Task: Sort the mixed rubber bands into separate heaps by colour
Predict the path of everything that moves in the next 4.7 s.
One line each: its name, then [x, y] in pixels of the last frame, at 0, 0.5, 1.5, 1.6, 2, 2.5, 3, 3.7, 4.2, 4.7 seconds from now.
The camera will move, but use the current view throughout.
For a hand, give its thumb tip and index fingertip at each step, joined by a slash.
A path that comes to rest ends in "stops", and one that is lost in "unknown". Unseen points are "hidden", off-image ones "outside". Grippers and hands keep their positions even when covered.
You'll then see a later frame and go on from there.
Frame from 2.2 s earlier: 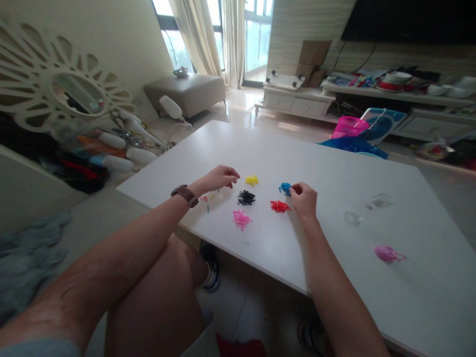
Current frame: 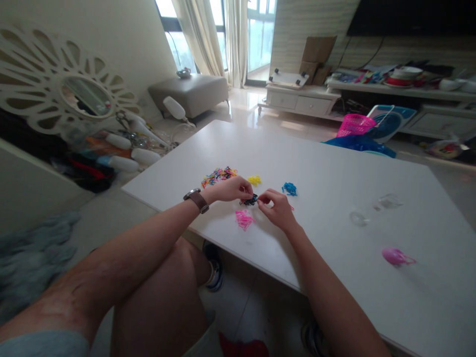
blue rubber band: [255, 198] [255, 198] [264, 188] [263, 190] [271, 184] [268, 187] [285, 183] hidden hidden hidden
left hand: [252, 199]/[252, 200] [253, 199]/[252, 199] [255, 191]/[256, 193] [257, 192]/[257, 194] [251, 187]/[251, 190] [255, 186]/[256, 188] [243, 182]/[247, 181] [207, 190]/[204, 189] [205, 201]/[204, 198] [201, 190]/[201, 189]
right hand: [260, 202]/[259, 205] [260, 200]/[259, 204] [274, 189]/[274, 194] [270, 191]/[271, 195] [288, 184]/[288, 188] [274, 189]/[274, 194] [289, 185]/[288, 186] [295, 189]/[296, 189] stops

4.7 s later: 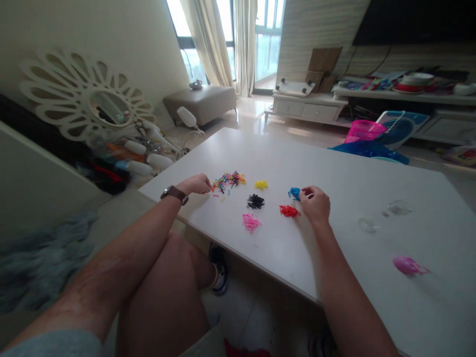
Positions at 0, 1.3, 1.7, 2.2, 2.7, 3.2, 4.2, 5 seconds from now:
red rubber band: [215, 195] [215, 195] [215, 195] [215, 195] [221, 191] [257, 199] [268, 200] [290, 202]
left hand: [210, 193]/[210, 192] [261, 192]/[261, 190] [239, 182]/[238, 181] [214, 196]/[216, 194] [221, 194]/[220, 195] [257, 202]/[258, 203] [262, 204]/[262, 206] [260, 202]/[262, 203]
right hand: [302, 192]/[301, 192] [294, 206]/[290, 207] [292, 204]/[291, 209] [293, 195]/[293, 203] [293, 193]/[293, 202] [272, 204]/[272, 206] [274, 200]/[274, 204] [292, 203]/[292, 205]

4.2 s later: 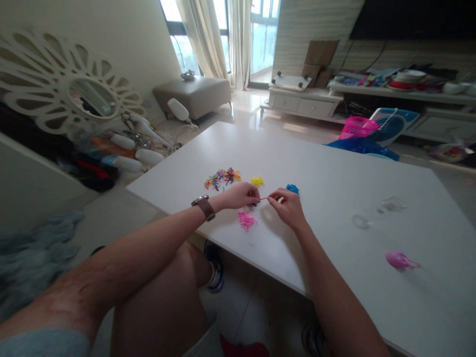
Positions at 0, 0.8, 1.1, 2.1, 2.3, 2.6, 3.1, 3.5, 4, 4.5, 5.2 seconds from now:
red rubber band: [264, 198] [286, 200] [289, 207] hidden hidden hidden hidden hidden hidden hidden hidden
yellow rubber band: hidden hidden hidden hidden hidden hidden hidden [205, 183] [206, 178] [250, 189] [258, 186]
left hand: [258, 201]/[258, 204] [256, 200]/[257, 201] [254, 200]/[257, 202] [215, 178]/[215, 177] [207, 178]/[206, 177] [207, 188]/[207, 183] [207, 184]/[202, 184] [207, 187]/[203, 185] [207, 184]/[204, 182] [250, 192]/[250, 193] [260, 190]/[262, 191]
right hand: [270, 197]/[270, 202] [288, 200]/[288, 202] [293, 207]/[290, 207] [283, 200]/[280, 207] [284, 196]/[282, 201] [284, 195]/[282, 200] [283, 196]/[282, 201] [283, 197]/[281, 202] [283, 197]/[282, 203] [271, 198]/[270, 199] [270, 198]/[270, 200]

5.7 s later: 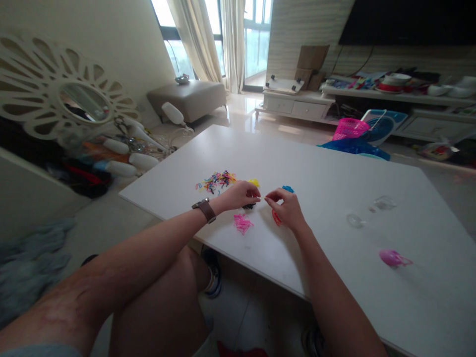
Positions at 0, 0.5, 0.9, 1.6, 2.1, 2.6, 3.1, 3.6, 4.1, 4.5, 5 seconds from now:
yellow rubber band: [263, 198] [269, 193] [265, 195] [269, 203] [245, 186] [247, 181] hidden hidden hidden hidden hidden
red rubber band: hidden hidden hidden [267, 197] [279, 186] [277, 187] [269, 192] [274, 192] [272, 194] [283, 211] hidden
left hand: [260, 201]/[259, 200] [255, 195]/[257, 198] [261, 196]/[261, 198] [264, 203]/[266, 204] [245, 186]/[246, 189] [249, 179]/[248, 184] [267, 193]/[265, 194] [267, 194]/[265, 196] [268, 195]/[267, 197] [251, 185]/[251, 188] [207, 171]/[205, 173]
right hand: [267, 199]/[267, 201] [281, 191]/[281, 193] [271, 193]/[271, 196] [265, 198]/[264, 199] [281, 188]/[281, 191] [280, 189]/[280, 192] [273, 193]/[273, 196] [282, 190]/[282, 194] [278, 195]/[279, 198] [288, 210]/[286, 213] [281, 211]/[278, 216]

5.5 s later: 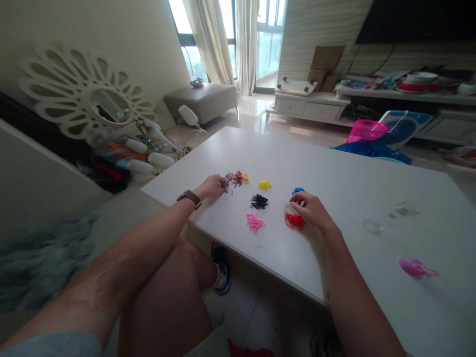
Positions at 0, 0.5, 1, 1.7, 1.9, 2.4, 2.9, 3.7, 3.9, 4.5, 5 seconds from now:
yellow rubber band: [226, 200] [226, 200] [226, 200] [226, 200] [226, 200] [226, 200] [226, 200] [226, 199] [226, 199] [253, 204] [270, 207]
left hand: [225, 191]/[227, 187] [223, 184]/[220, 182] [224, 183]/[222, 182] [224, 190]/[226, 189] [223, 189]/[226, 189] [224, 187]/[224, 185] [226, 193]/[228, 189] [226, 199]/[229, 195] [225, 201]/[228, 199] [254, 206]/[253, 202] [272, 212]/[272, 205]
right hand: [293, 204]/[291, 205] [290, 203]/[290, 206] [289, 203]/[290, 207] [288, 203]/[289, 208] [288, 204]/[288, 209] [287, 204]/[288, 209] [286, 204]/[289, 209] [289, 204]/[288, 209] [288, 204]/[288, 209] [279, 204]/[280, 207] [271, 209]/[270, 209]

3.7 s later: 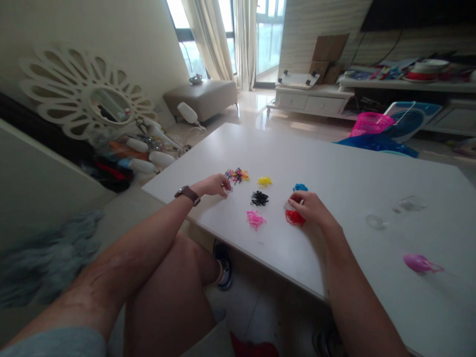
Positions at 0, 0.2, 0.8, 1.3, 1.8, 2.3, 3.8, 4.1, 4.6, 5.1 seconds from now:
yellow rubber band: [226, 196] [227, 196] [253, 201] [270, 204] [274, 199] [275, 198] [260, 180] [262, 179] hidden hidden
blue rubber band: hidden hidden hidden hidden hidden hidden hidden hidden [265, 184] [278, 196]
left hand: [226, 196]/[229, 193] [225, 198]/[228, 196] [254, 203]/[253, 199] [272, 208]/[272, 202] [271, 203]/[272, 202] [275, 202]/[273, 203] [261, 180]/[261, 182] [263, 180]/[263, 179] [267, 180]/[272, 182] [277, 197]/[284, 192]
right hand: [290, 201]/[289, 205] [289, 201]/[289, 205] [280, 200]/[280, 204] [271, 205]/[270, 206] [276, 198]/[278, 200] [276, 197]/[278, 199] [291, 187]/[289, 187] [290, 188]/[288, 190] [288, 188]/[285, 192] [279, 195]/[280, 195]

